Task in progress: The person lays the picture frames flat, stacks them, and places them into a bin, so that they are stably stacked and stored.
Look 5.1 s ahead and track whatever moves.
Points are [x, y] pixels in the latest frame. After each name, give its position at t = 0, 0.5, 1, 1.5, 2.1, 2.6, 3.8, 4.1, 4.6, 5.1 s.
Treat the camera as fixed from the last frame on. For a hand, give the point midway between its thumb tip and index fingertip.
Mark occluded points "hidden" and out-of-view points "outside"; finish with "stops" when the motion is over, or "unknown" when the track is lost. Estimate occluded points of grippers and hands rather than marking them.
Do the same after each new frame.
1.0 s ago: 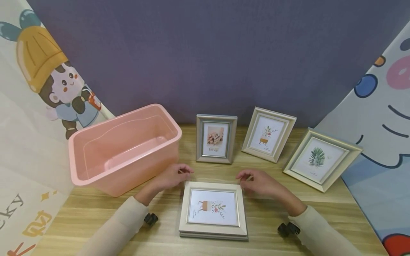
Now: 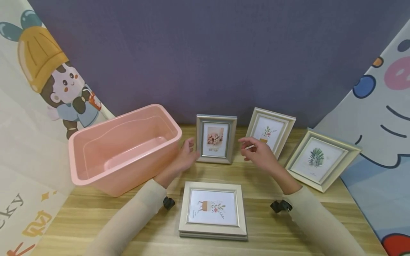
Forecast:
gray picture frame with pink flower print: [215, 139] [215, 139] [215, 139] [215, 139] [215, 139] [217, 138] [224, 137] [226, 136] [225, 139] [221, 144]
left hand: [198, 145] [200, 141] [199, 141] [198, 141] [198, 139] [200, 135] [208, 131] [210, 129] [213, 131] [215, 132]
right hand: [242, 146] [244, 131] [239, 122] [236, 122] [236, 122] [240, 120] [253, 123] [256, 128] [256, 141] [251, 149]

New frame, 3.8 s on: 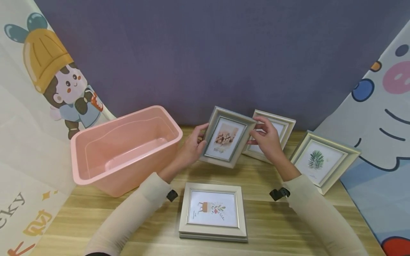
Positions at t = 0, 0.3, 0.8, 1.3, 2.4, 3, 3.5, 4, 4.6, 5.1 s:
gray picture frame with pink flower print: [225, 138] [226, 138] [226, 140] [222, 146] [221, 152] [221, 153] [223, 152] [227, 153] stops
left hand: [209, 132] [210, 130] [214, 132] [216, 133] [220, 141] [220, 141] [213, 139] [206, 142] [205, 144] [203, 139]
right hand: [253, 125] [256, 130] [256, 143] [251, 151] [248, 147] [249, 147] [254, 148] [258, 149] stops

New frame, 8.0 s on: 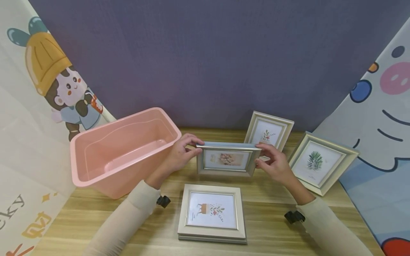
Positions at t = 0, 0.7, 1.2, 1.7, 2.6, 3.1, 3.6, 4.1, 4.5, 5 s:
gray picture frame with pink flower print: [226, 159] [224, 163] [221, 175] [217, 187] [214, 198] [213, 203] [213, 206] stops
left hand: [204, 148] [202, 145] [200, 152] [196, 162] [193, 175] [193, 180] [193, 183] [192, 185] [192, 185] [195, 181]
right hand: [259, 155] [258, 153] [253, 159] [246, 167] [241, 179] [240, 184] stops

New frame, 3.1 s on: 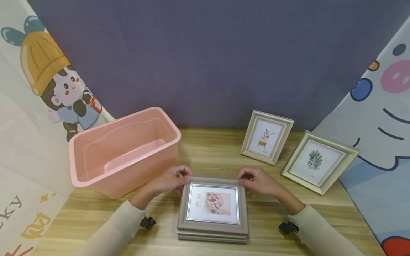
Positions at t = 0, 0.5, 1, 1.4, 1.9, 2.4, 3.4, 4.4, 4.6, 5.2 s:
left hand: [192, 180] [192, 183] [192, 185] [192, 186] [195, 181] [206, 161] [235, 134] [249, 128] stops
right hand: [240, 184] [238, 185] [238, 187] [238, 187] [238, 185] [244, 170] [283, 125] [297, 123] stops

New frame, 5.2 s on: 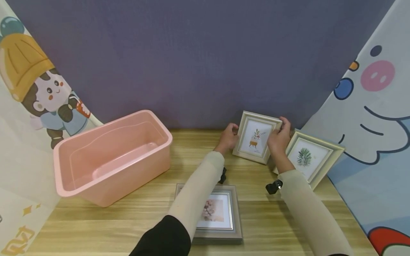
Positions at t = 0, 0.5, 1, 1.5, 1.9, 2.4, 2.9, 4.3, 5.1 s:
cream picture frame with deer print: [255, 139] [255, 138] [255, 135] [252, 136] [250, 135] [239, 134] [230, 136] stops
left hand: [240, 132] [239, 131] [239, 127] [238, 126] [237, 125] [231, 120] [230, 122] [229, 123] [229, 127]
right hand: [284, 122] [283, 122] [284, 119] [282, 122] [281, 126] [270, 135] [258, 148] [255, 131] [256, 132]

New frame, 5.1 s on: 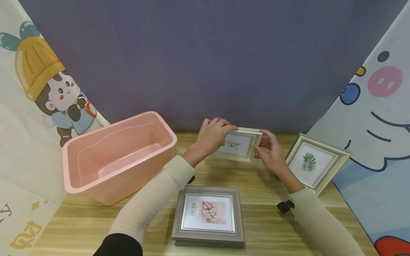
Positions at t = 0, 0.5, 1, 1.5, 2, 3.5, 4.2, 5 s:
cream picture frame with deer print: [231, 144] [231, 145] [233, 144] [233, 150] [232, 152] [227, 165] [226, 168] [226, 164]
left hand: [233, 134] [227, 129] [218, 127] [214, 135] [212, 138] [203, 146] stops
right hand: [260, 140] [261, 141] [264, 141] [265, 147] [265, 149] [265, 162] stops

